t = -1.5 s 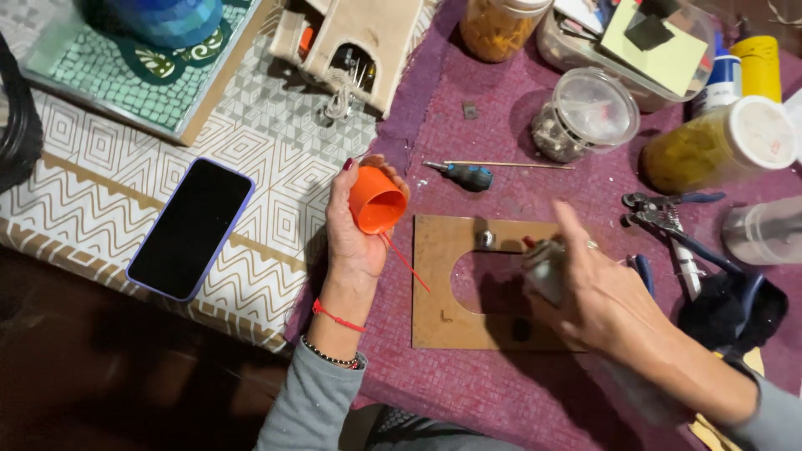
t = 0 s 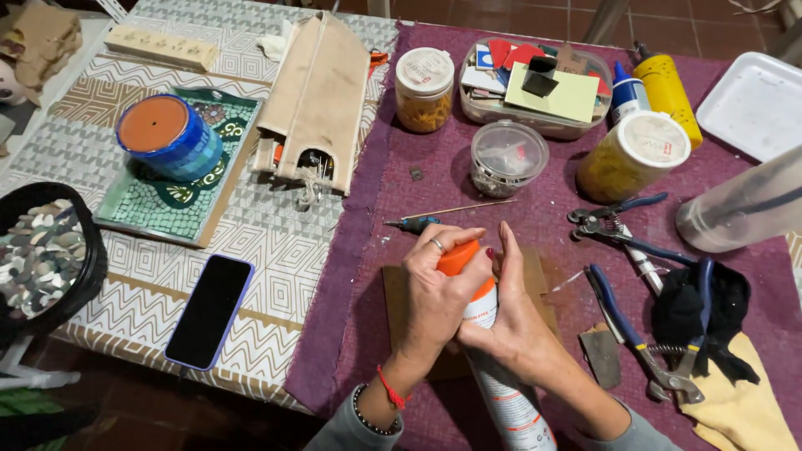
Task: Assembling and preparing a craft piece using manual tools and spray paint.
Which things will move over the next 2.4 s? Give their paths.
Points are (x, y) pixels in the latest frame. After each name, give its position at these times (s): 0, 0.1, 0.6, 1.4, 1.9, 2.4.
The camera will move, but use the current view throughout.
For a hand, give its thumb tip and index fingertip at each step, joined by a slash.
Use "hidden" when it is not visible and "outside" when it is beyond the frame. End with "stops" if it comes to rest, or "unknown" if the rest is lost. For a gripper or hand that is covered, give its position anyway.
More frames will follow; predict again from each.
white spray can: (503, 380) (501, 379) (472, 290) (502, 330) (505, 335) (476, 279)
orange spray can cap: (465, 267) (466, 263) (465, 174) (474, 215) (476, 214) (461, 174)
left hand: (482, 259)/(483, 238) (483, 257)/(483, 236) (472, 270)/(470, 228) (481, 227)/(482, 181) (496, 237)/(482, 184) (472, 298)/(391, 168)
right hand: (458, 329)/(506, 227) (456, 327)/(506, 226) (446, 248)/(469, 160) (456, 283)/(539, 167) (455, 274)/(539, 167) (439, 248)/(501, 124)

